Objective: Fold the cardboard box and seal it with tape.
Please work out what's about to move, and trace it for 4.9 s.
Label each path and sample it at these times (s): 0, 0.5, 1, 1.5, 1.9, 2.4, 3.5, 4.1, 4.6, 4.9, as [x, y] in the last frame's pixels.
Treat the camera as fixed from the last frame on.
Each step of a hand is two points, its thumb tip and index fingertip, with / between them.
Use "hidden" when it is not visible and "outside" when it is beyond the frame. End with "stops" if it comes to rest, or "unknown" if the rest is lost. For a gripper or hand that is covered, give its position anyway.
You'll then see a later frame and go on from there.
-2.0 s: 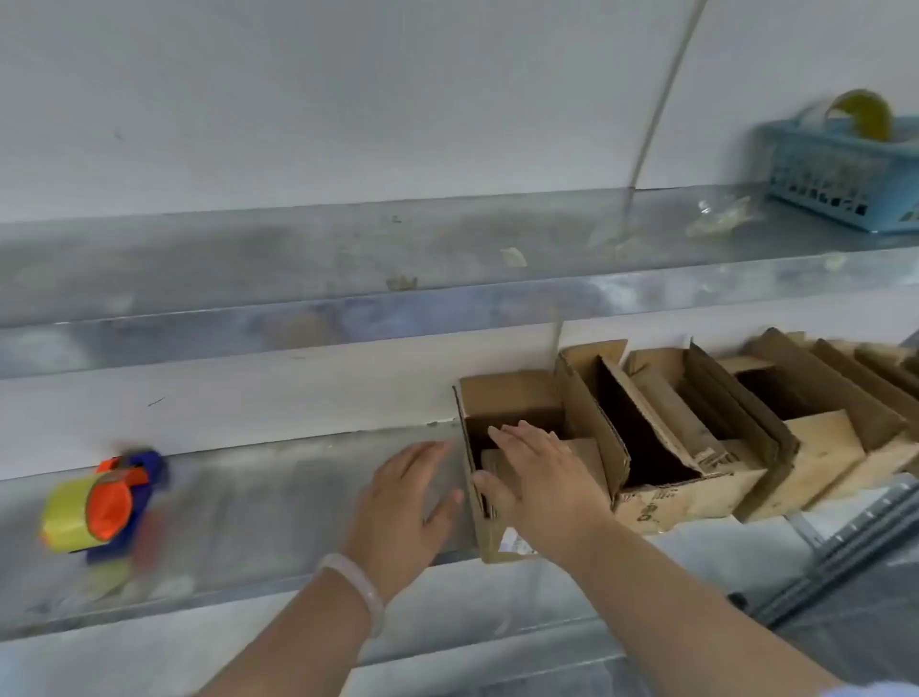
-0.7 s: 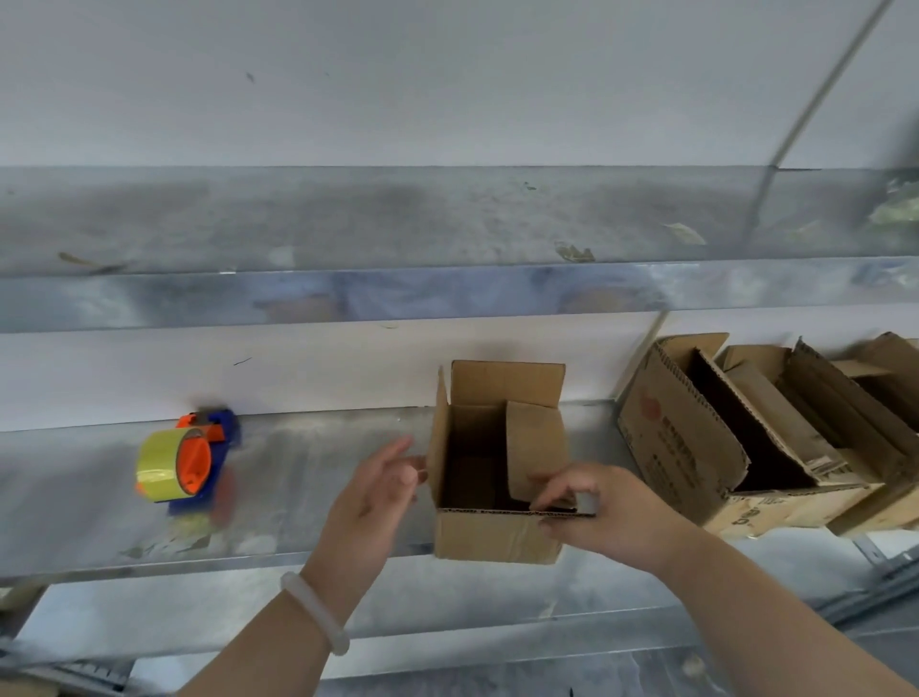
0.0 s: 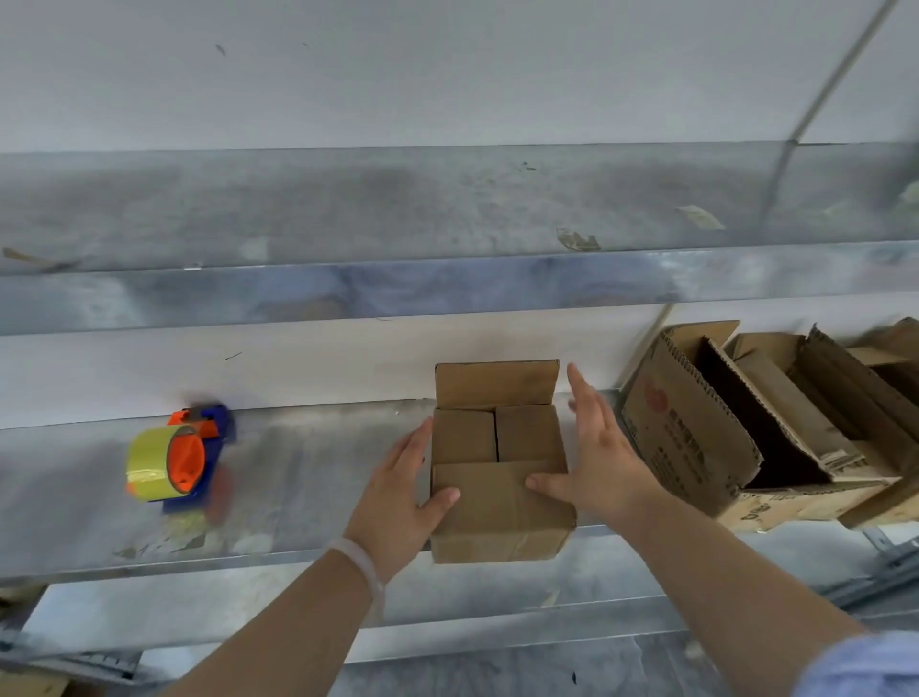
small cardboard box: [500, 474] [495, 470] [494, 468] [497, 471] [501, 472] [499, 474] [452, 460] [437, 464] [442, 461] [452, 462]
blue and orange tape dispenser: [178, 458] [178, 458] [178, 458] [178, 458] [178, 458] [178, 458] [178, 458] [179, 458] [252, 447] [376, 411]
left hand: [458, 482]/[433, 413] [458, 471]/[451, 416] [456, 457]/[455, 430] [453, 457]/[457, 436] [453, 456]/[456, 428] [460, 470]/[454, 431] [441, 461]/[428, 413] [178, 438]/[163, 462] [238, 449]/[259, 442] [359, 431]/[376, 408]
right hand: [524, 478]/[569, 363] [527, 479]/[523, 432] [525, 467]/[523, 426] [526, 465]/[525, 422] [523, 476]/[531, 420] [523, 474]/[528, 423] [455, 486]/[482, 449] [454, 492]/[477, 437] [449, 486]/[469, 419] [467, 461]/[465, 414]

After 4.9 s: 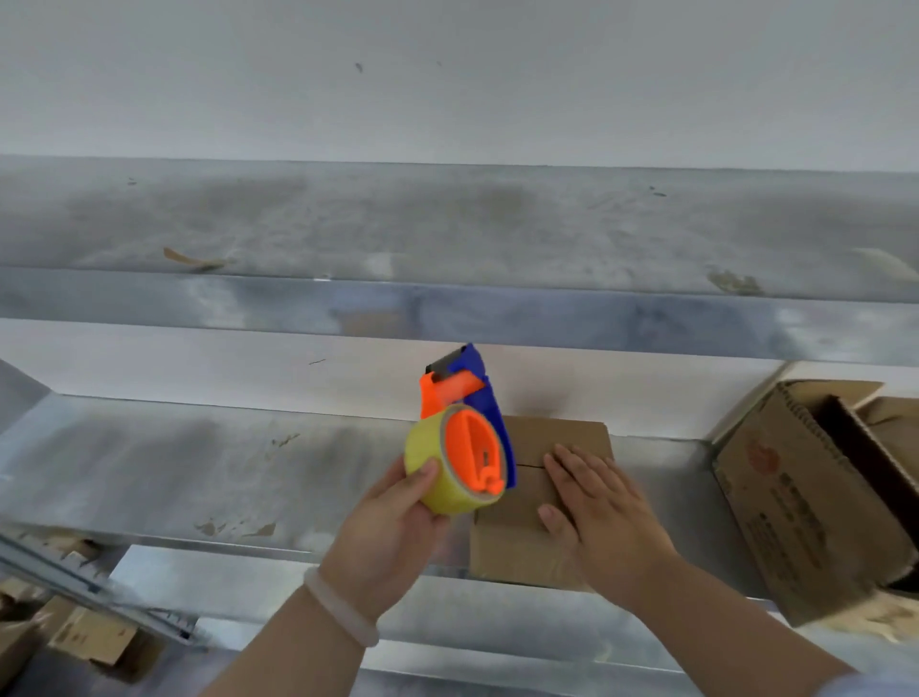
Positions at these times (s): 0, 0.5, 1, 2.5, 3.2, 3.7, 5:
small cardboard box: [538, 502] [576, 515] [576, 515] [576, 515] [566, 506] [559, 509] [555, 510]
blue and orange tape dispenser: [462, 434] [533, 428] [535, 417] [572, 433] [574, 429] [569, 430] [569, 440]
left hand: [447, 455]/[458, 429] [508, 441]/[525, 424] [497, 429]/[535, 416] [482, 392]/[513, 411] [517, 459]/[525, 445] [512, 464]/[508, 462] [476, 428]/[483, 430]
right hand: [552, 501]/[544, 445] [578, 445]/[548, 444] [576, 403]/[551, 418] [587, 408]/[576, 388] [588, 403]/[575, 385] [590, 411]/[571, 387] [573, 421]/[559, 408]

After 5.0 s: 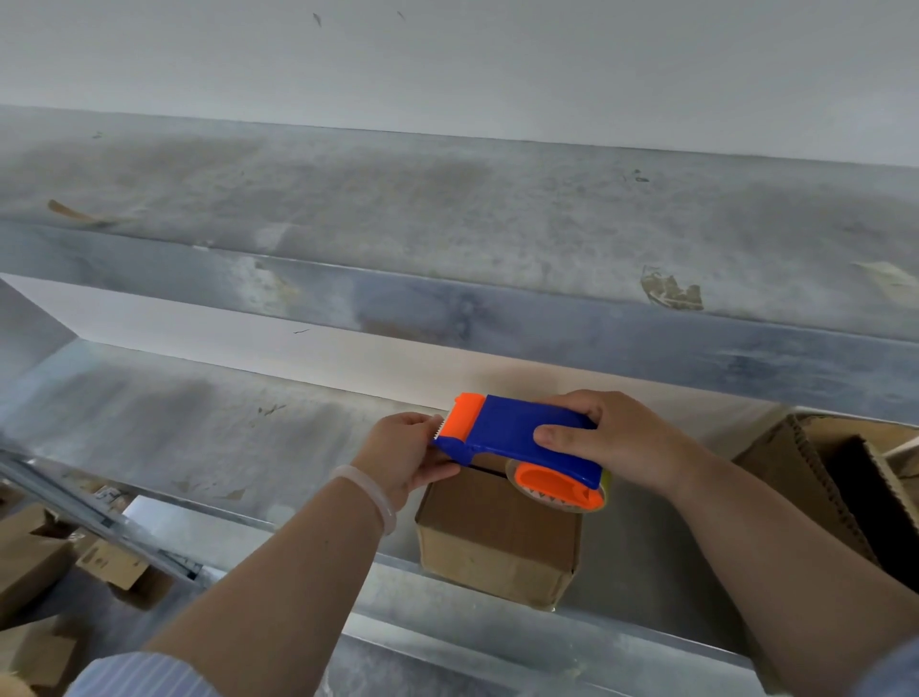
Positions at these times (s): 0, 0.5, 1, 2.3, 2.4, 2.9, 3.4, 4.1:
small cardboard box: [498, 523] [498, 523] [498, 523] [500, 512] [502, 514] [504, 507] [464, 499] [465, 495]
blue and orange tape dispenser: [526, 448] [542, 456] [531, 462] [537, 462] [553, 463] [627, 487] [571, 481] [591, 475]
left hand: [441, 422]/[449, 424] [425, 419]/[441, 427] [412, 440]/[428, 448] [453, 428]/[464, 419] [454, 432]/[464, 421] [453, 432]/[461, 419] [431, 434]/[426, 394] [472, 494]/[474, 430]
right hand: [529, 429]/[522, 412] [549, 438]/[537, 417] [531, 443]/[516, 405] [534, 445]/[521, 412] [551, 446]/[535, 413] [634, 473]/[610, 436] [570, 470]/[558, 431] [602, 471]/[579, 429]

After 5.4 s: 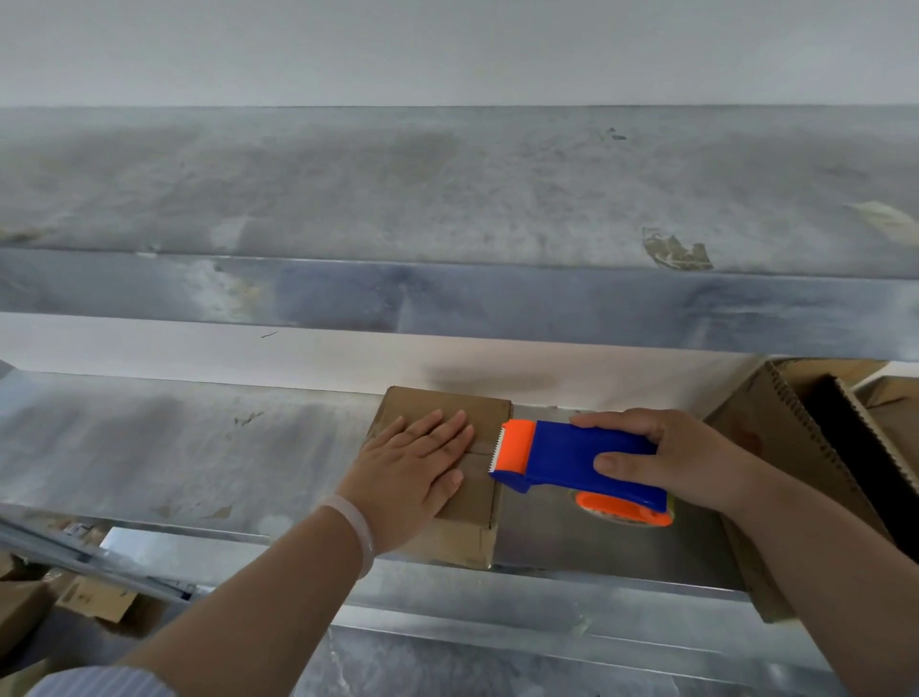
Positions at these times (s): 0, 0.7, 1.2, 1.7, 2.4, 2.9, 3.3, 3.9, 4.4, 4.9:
blue and orange tape dispenser: [583, 466] [590, 495] [619, 448] [591, 470] [577, 478] stops
left hand: [456, 470]/[477, 415] [462, 469]/[477, 419] [459, 468]/[475, 414] [458, 465]/[476, 415] [454, 469]/[476, 415] [450, 457]/[469, 412] [442, 481]/[474, 424] [403, 474]/[419, 421] [406, 419]/[407, 412] [371, 416]/[376, 399]
right hand: [594, 461]/[569, 420] [578, 488]/[567, 444] [628, 467]/[629, 405] [596, 565]/[582, 507] [582, 564]/[576, 543] [506, 440]/[490, 448] [487, 447]/[492, 414] [448, 465]/[476, 430] [451, 432]/[509, 400] [487, 427]/[509, 404]

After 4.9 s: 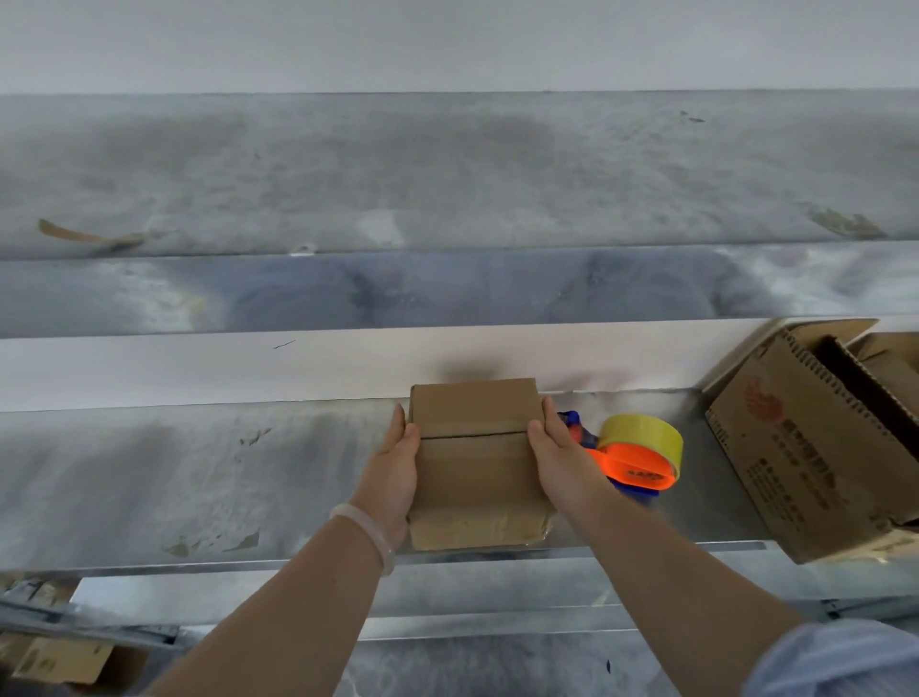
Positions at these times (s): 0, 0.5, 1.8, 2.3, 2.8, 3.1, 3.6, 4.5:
blue and orange tape dispenser: [626, 454] [626, 454] [627, 459] [667, 452] [695, 441] [683, 481] [639, 490] [619, 488]
left hand: [410, 419]/[408, 400] [420, 449]/[407, 395] [643, 478]/[651, 458] [649, 465]/[654, 464] [631, 476]/[651, 463] [562, 403]/[588, 425] [535, 458]/[560, 455] [414, 464]/[427, 472]
right hand: [535, 416]/[546, 391] [476, 508]/[470, 449] [657, 476]/[638, 441] [712, 467]/[680, 463] [771, 430]/[674, 392] [702, 494]/[646, 413] [662, 512]/[602, 422] [637, 513]/[577, 431]

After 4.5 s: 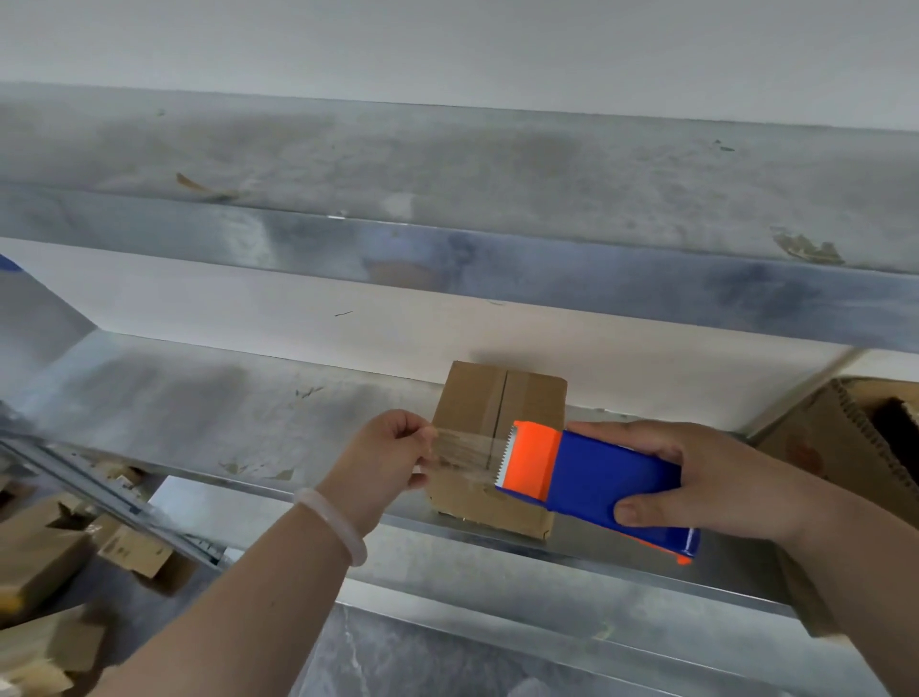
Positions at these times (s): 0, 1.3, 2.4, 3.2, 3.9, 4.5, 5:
blue and orange tape dispenser: [597, 486] [599, 481] [617, 498] [627, 496] [676, 501] [658, 531] [644, 534]
left hand: [424, 431]/[433, 440] [417, 417]/[426, 427] [412, 439]/[423, 444] [516, 471]/[519, 450] stops
right hand: [611, 513]/[570, 426] [617, 512]/[578, 426] [626, 525]/[589, 450] [628, 521]/[596, 450] [684, 531]/[637, 453] [633, 544]/[610, 465] [617, 520]/[599, 453]

